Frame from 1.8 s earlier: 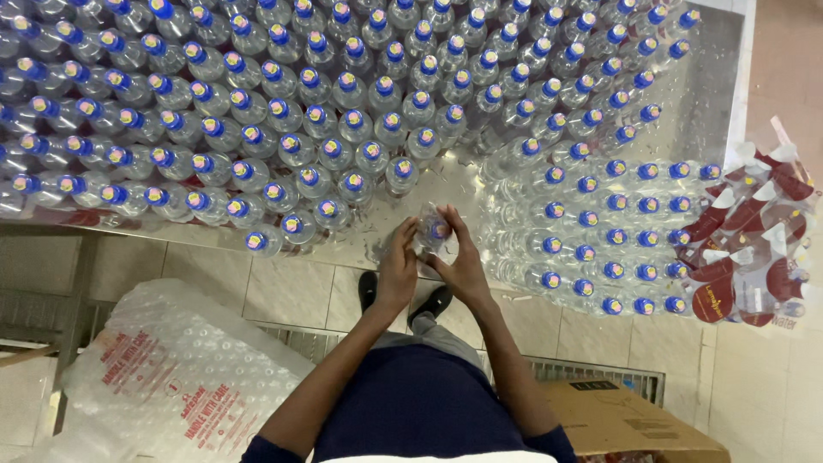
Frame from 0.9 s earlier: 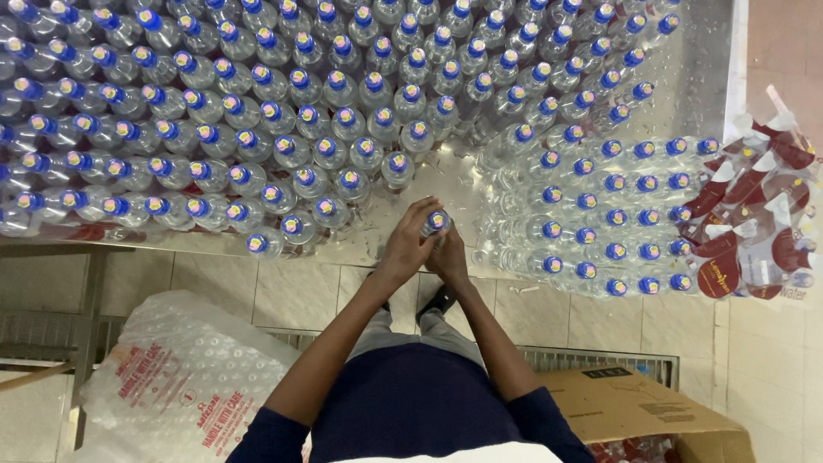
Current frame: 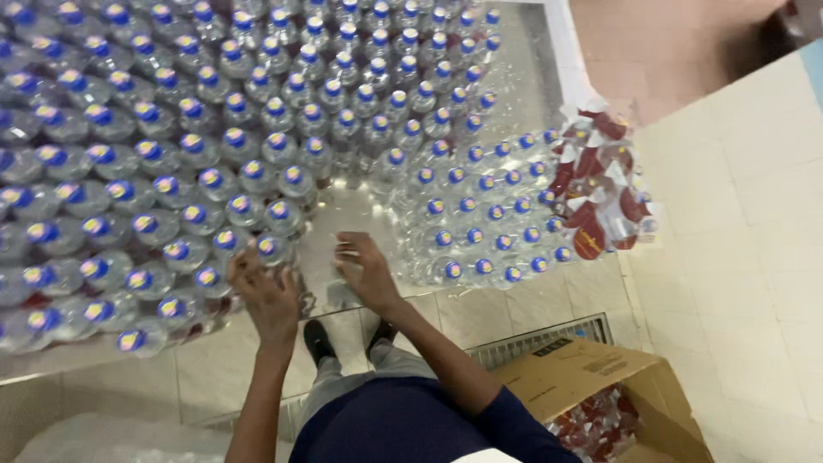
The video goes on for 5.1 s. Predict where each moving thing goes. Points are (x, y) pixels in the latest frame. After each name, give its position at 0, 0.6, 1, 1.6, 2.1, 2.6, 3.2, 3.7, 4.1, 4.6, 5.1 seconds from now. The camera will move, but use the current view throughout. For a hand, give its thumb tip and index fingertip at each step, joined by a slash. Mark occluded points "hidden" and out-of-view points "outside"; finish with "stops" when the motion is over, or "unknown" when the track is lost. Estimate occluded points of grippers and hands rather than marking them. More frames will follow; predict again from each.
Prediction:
clear water bottle with blue cap: hidden hidden hidden (419, 192) (378, 200) (340, 259) (343, 257) (343, 257) (343, 257) (345, 255) (349, 259)
maroon and clear label sleeve: hidden (591, 169) (587, 153) (349, 252) (292, 293) (299, 267) (350, 272) (349, 250) (346, 249) (347, 266) hidden
left hand: (289, 266)/(254, 245) (378, 264)/(364, 240) (421, 254)/(424, 240) (336, 262)/(323, 249) (283, 288)/(282, 294) (311, 262)/(288, 271) (322, 262)/(326, 258) (322, 248)/(326, 240) (326, 281)/(324, 244) (353, 269)/(332, 234) (345, 266)/(344, 241)
right hand: (334, 261)/(337, 235) (581, 187)/(585, 178) (584, 181)/(588, 174) (415, 225)/(415, 214) (365, 198)/(379, 191) (344, 260)/(352, 231) (367, 267)/(368, 249) (371, 250)/(359, 232) (332, 284)/(355, 219) (331, 274)/(351, 234) (338, 272)/(347, 241)

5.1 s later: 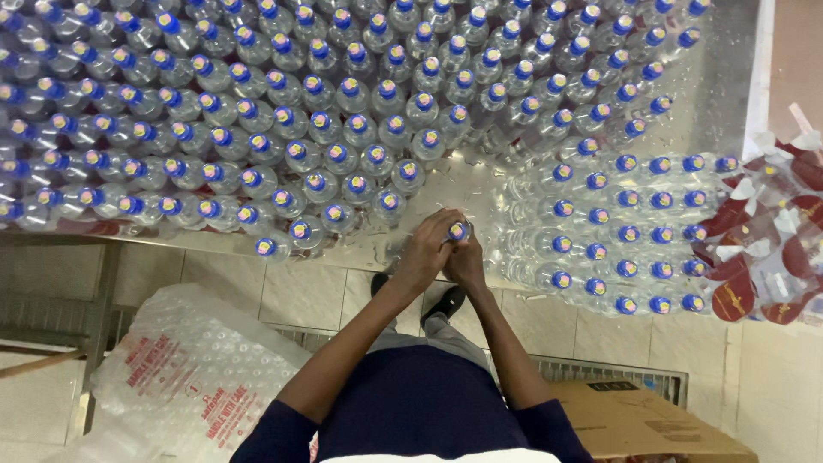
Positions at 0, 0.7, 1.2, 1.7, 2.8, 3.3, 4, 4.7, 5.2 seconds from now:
clear water bottle with blue cap: (455, 234) (338, 261) (349, 254) (342, 255) stops
clear water bottle with blue cap: hidden (549, 279) (549, 279) (549, 279) (516, 246) (474, 249) stops
maroon and clear label sleeve: hidden hidden (816, 239) outside (453, 261) (453, 246) (483, 272) (481, 249) (470, 255)
left hand: (455, 241)/(463, 217) (359, 258)/(335, 247) (395, 258)/(345, 260) (498, 249)/(471, 230) (457, 239)/(442, 235) (475, 236)/(448, 221) (461, 244)/(470, 241) (454, 273)/(465, 229) (457, 262)/(459, 222)
right hand: (440, 242)/(457, 215) (628, 263)/(650, 237) (760, 278)/outside outside (504, 249)/(516, 236) (473, 256)/(489, 225) (507, 273)/(503, 263) (468, 277)/(494, 228) (450, 255)/(488, 227)

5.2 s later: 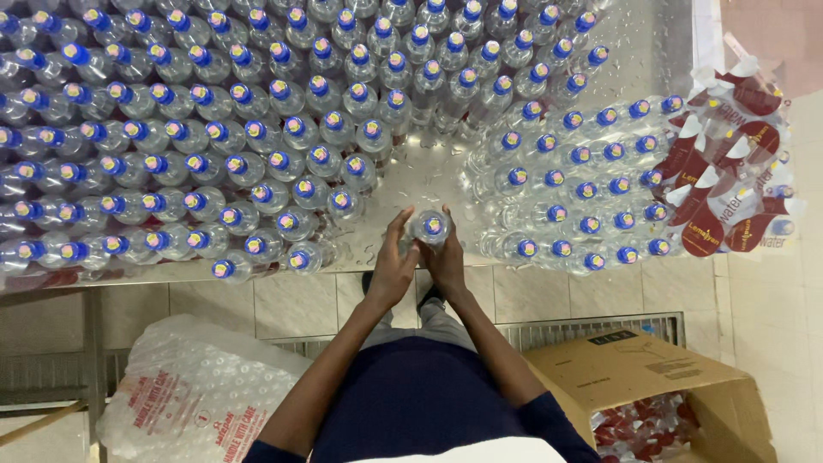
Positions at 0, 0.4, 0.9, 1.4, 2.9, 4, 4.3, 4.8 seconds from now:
clear water bottle with blue cap: (431, 229) (432, 228) (409, 241) (345, 248) (329, 238) stops
clear water bottle with blue cap: (517, 250) (517, 250) (517, 250) (517, 250) hidden (513, 248) (462, 236) (441, 232)
maroon and clear label sleeve: hidden hidden hidden hidden (517, 235) (416, 241) (404, 238) (425, 235)
left hand: (414, 248)/(410, 207) (443, 238)/(437, 211) (422, 248)/(410, 223) (350, 252)/(336, 236) (505, 225)/(497, 214) (414, 229)/(399, 218) (410, 226)/(394, 214) (446, 233)/(422, 214)
right hand: (414, 241)/(446, 206) (411, 240)/(432, 220) (416, 260)/(438, 213) (542, 251)/(569, 213) (526, 257)/(516, 236) (508, 251)/(519, 237) (451, 240)/(461, 224) (434, 250)/(446, 213)

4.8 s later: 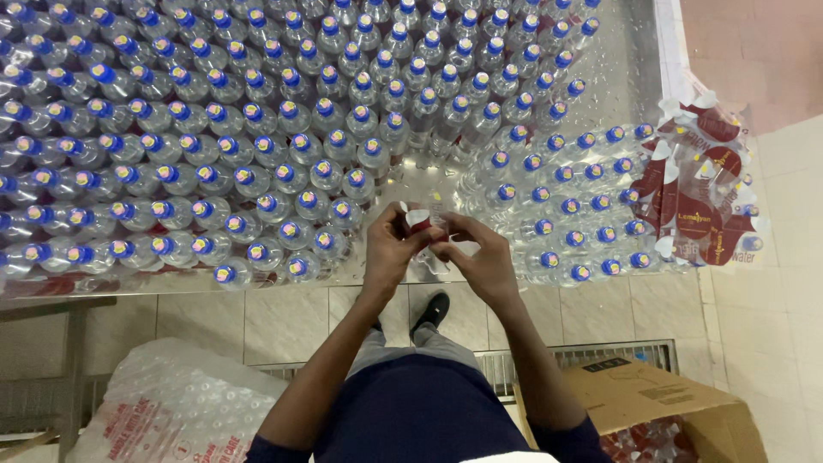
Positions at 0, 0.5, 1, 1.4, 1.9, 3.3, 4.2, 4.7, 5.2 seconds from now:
clear water bottle with blue cap: (433, 248) (433, 248) (433, 248) (433, 248) (438, 241) (434, 142) stops
clear water bottle with blue cap: hidden hidden hidden hidden (497, 200) (497, 200) (487, 209) (447, 237) (444, 238)
maroon and clear label sleeve: (423, 234) (441, 250) (437, 235) (441, 228) hidden hidden hidden hidden hidden
maroon and clear label sleeve: hidden hidden hidden hidden hidden (738, 204) (738, 204) (699, 214) (638, 233)
left hand: (442, 232)/(420, 216) (419, 232)/(428, 225) (413, 245)/(420, 219) (417, 267)/(420, 226) (451, 243)/(446, 213) (461, 137)/(448, 114) (507, 219)/(498, 185) (462, 253)/(454, 216) (473, 257)/(486, 257)
right hand: (431, 247)/(442, 214) (461, 248)/(460, 228) (457, 236)/(449, 215) (428, 251)/(456, 213) (419, 254)/(444, 225) (683, 254)/(688, 216) (677, 253)/(677, 235) (663, 238)/(673, 234) (633, 269)/(631, 253)

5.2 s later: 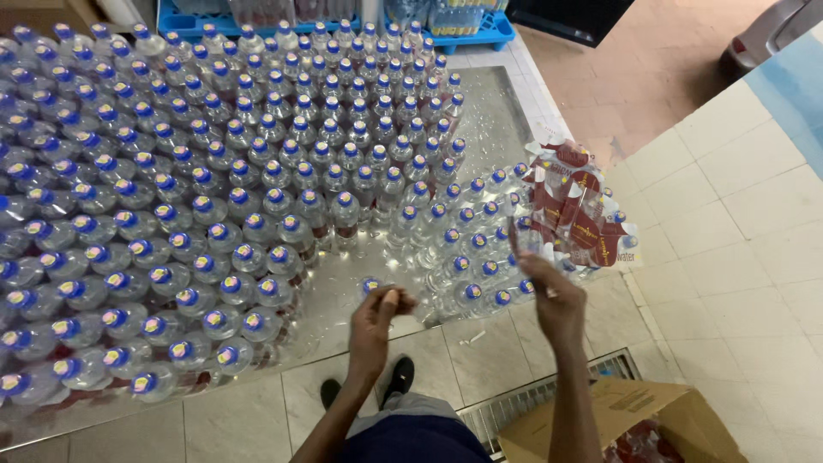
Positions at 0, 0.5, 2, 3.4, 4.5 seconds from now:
maroon and clear label sleeve: (517, 242) (334, 327) (382, 277) (368, 278) hidden
left hand: (391, 295)/(405, 293) (341, 305)/(335, 291) (326, 278)/(337, 274) (357, 310)/(353, 280) (381, 290)/(369, 270)
right hand: (528, 274)/(522, 261) (389, 350)/(365, 340) (395, 283)/(394, 272) (370, 301)/(383, 258) (367, 306)/(370, 282)

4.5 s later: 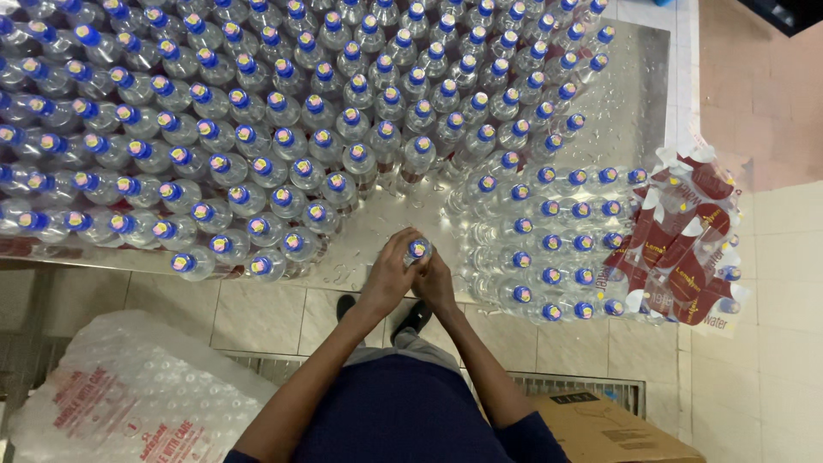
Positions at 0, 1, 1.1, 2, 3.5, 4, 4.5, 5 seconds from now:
clear water bottle with blue cap: (418, 252) (391, 181) stops
maroon and clear label sleeve: hidden (662, 267) (662, 267) (502, 261) (417, 251) (426, 259) (427, 253) (417, 251)
left hand: (426, 262)/(421, 236) (406, 183)/(398, 160) (398, 187)/(398, 158) (510, 248)/(500, 230) (415, 249)/(387, 209) (391, 236)/(398, 232) (392, 238)/(397, 230) (397, 270)/(398, 232)
right hand: (405, 266)/(417, 242) (663, 289)/(690, 257) (699, 313)/(688, 278) (532, 301)/(521, 281) (429, 244)/(435, 229) (440, 257)/(439, 249) (445, 253)/(439, 240) (413, 274)/(437, 217)

